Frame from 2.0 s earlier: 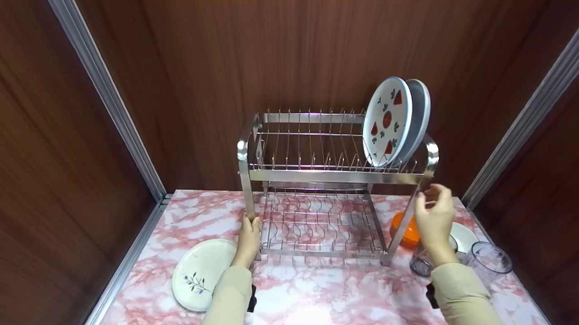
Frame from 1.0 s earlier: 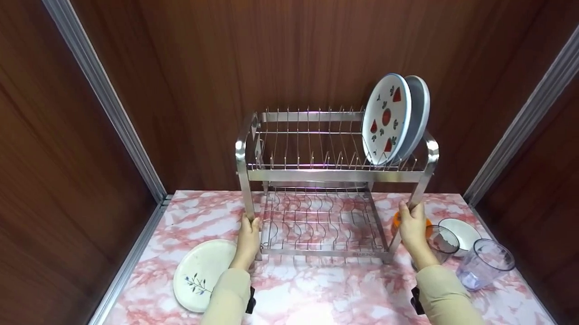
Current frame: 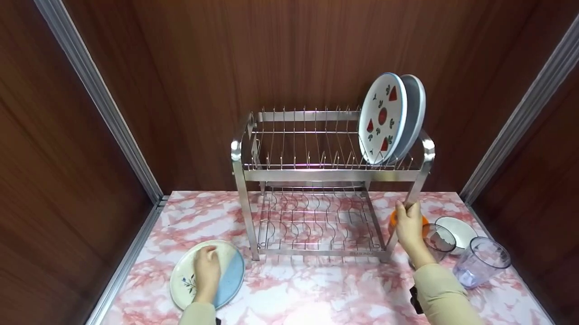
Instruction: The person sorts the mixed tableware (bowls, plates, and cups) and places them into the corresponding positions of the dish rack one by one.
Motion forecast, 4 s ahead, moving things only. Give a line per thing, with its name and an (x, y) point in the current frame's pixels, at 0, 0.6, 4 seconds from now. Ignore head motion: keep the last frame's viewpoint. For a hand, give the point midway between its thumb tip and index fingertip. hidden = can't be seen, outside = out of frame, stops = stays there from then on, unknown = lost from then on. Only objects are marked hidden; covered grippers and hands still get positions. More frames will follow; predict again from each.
left hand: (220, 246) (185, 279) unknown

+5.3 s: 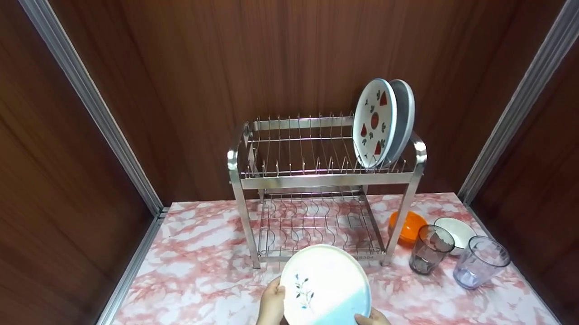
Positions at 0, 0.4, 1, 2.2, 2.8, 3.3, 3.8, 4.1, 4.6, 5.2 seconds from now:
cream and blue plate with flower sprig: (325, 288) hidden hidden (367, 209) (351, 167) (345, 145) (338, 135) (335, 127) (354, 112) (366, 106)
left hand: (289, 276) (279, 262) (245, 237) (259, 225) stops

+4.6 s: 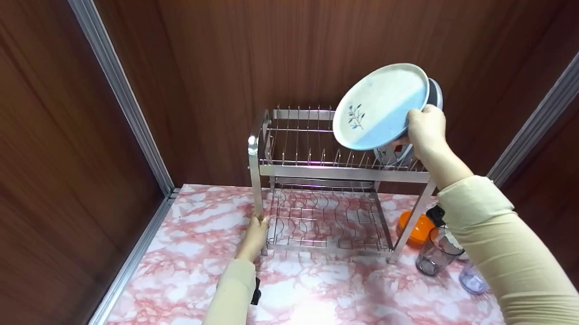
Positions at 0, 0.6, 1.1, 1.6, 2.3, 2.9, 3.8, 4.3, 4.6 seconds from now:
cream and blue plate with flower sprig: (381, 107) (394, 101) (393, 108) (386, 117) stops
right hand: (415, 113) (422, 110) (420, 111) (410, 119) (404, 125) (403, 128) (401, 128) (406, 127) (407, 127)

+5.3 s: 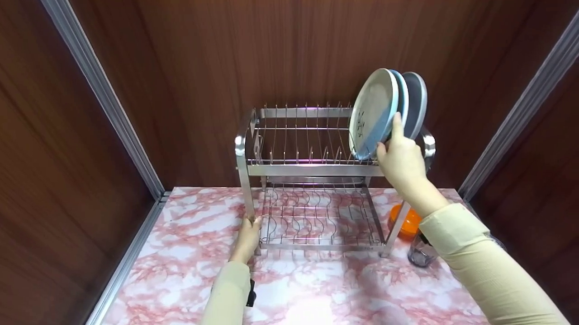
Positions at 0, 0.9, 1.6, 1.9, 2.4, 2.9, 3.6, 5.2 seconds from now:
clear lavender cup: (472, 261) (472, 261) (472, 261) (472, 261) (472, 261) (480, 249) (486, 249) (456, 242)
right hand: (393, 124) (416, 158) (488, 209) (518, 238) (500, 266) (480, 265) (476, 262) (441, 246)

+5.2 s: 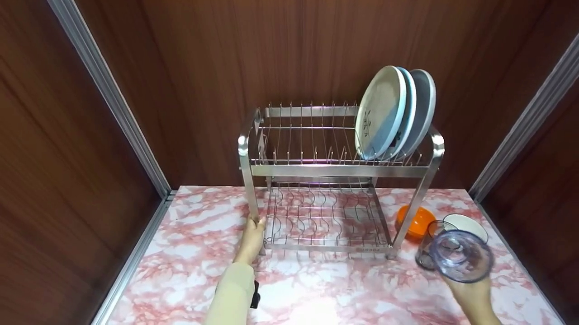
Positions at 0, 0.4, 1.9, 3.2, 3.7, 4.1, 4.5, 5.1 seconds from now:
clear lavender cup: (460, 255) hidden (367, 203) (336, 197) stops

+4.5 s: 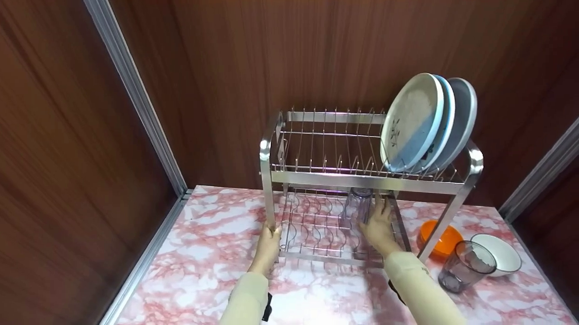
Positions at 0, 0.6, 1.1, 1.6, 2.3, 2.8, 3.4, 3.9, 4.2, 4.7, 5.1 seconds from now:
smoky gray translucent cup: (467, 266) (467, 266) (467, 266) (467, 266) (468, 268) (469, 266) (469, 265) (471, 264) (477, 274) hidden hidden
right hand: (372, 205) (375, 235) (392, 265) (430, 279) (478, 277) (474, 270) (469, 265) (461, 267) (465, 273) unknown

